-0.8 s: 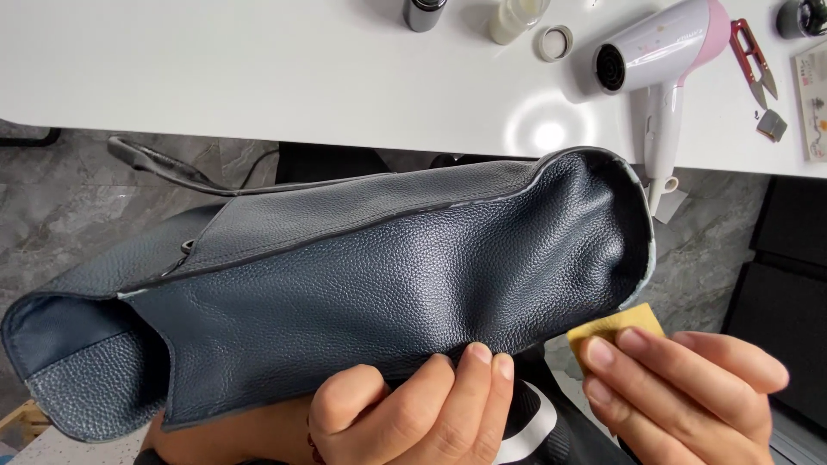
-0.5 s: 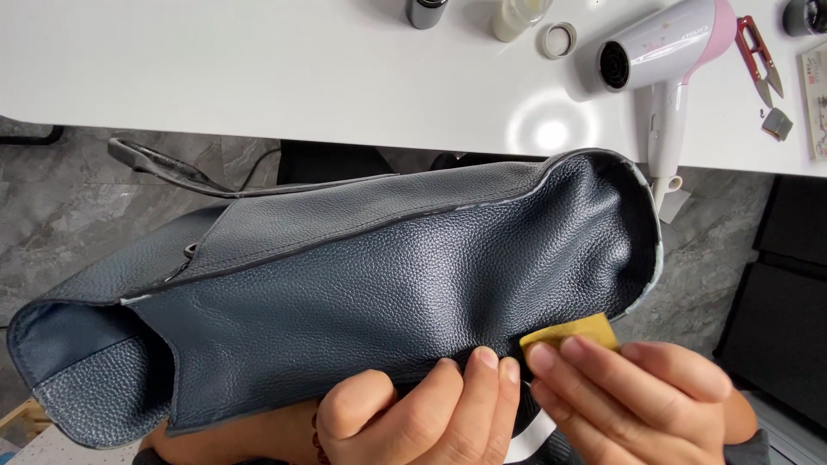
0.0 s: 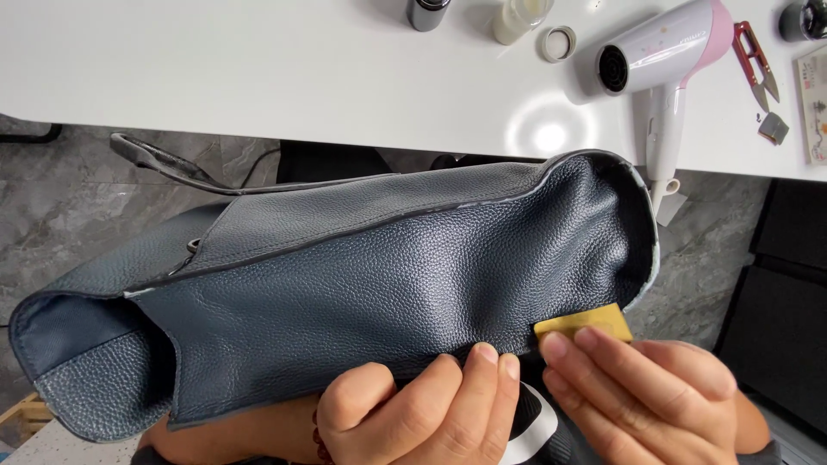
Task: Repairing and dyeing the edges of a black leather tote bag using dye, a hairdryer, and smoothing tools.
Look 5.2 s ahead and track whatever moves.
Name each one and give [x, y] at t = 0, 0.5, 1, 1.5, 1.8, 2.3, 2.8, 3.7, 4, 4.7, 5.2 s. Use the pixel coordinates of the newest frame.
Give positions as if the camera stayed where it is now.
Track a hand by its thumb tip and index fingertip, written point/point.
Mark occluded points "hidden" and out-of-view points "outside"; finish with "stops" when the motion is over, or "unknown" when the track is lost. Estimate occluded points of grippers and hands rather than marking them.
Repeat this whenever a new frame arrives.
black leather tote bag: [375, 284] [380, 277] [384, 278] [382, 268] [370, 258] [370, 262] [377, 261] [374, 271] [370, 274] [370, 271] [365, 278]
yellow sandpaper piece: [584, 335] [580, 330] [593, 321] [578, 352] [554, 327] [547, 329] [557, 328] [741, 328] [631, 364] [622, 385] [617, 384]
left hand: [491, 382]/[507, 360] [498, 376]/[509, 355] [499, 373]/[505, 344] [484, 361]/[494, 330] [479, 355]/[478, 313] [464, 361]/[478, 323] [481, 351]/[485, 329] [493, 360]/[467, 378] [487, 380]/[475, 379] [486, 362]/[475, 341] [478, 378]/[488, 356]
right hand: [579, 385]/[567, 368] [578, 366]/[559, 353] [579, 366]/[574, 351] [550, 367]/[572, 377] [514, 325]/[532, 346] [520, 351]/[526, 346] [514, 343]/[532, 338] [719, 308]/[756, 320] [638, 373]/[630, 333] [616, 372]/[622, 350] [624, 377]/[618, 354]

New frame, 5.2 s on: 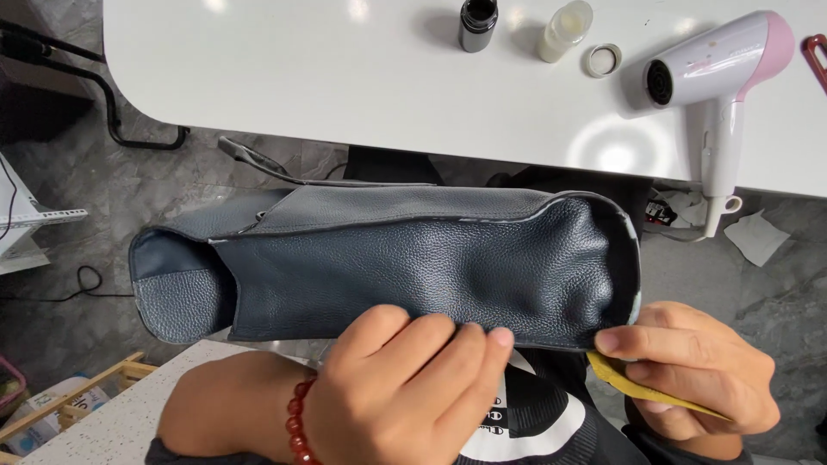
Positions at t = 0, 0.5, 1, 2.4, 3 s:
black leather tote bag: [394, 262] [411, 278] [412, 268] [466, 223] [465, 222]
yellow sandpaper piece: [641, 387] [633, 418] [628, 414] [665, 326] [662, 320]
left hand: [487, 355]/[496, 334] [445, 363]/[455, 356] [510, 345]/[525, 331] [347, 336]/[295, 325] [242, 368]/[213, 378]
right hand: [648, 379]/[645, 357] [632, 385]/[656, 398] [615, 383]/[639, 391] [711, 354]/[680, 313] [701, 329]/[673, 304]

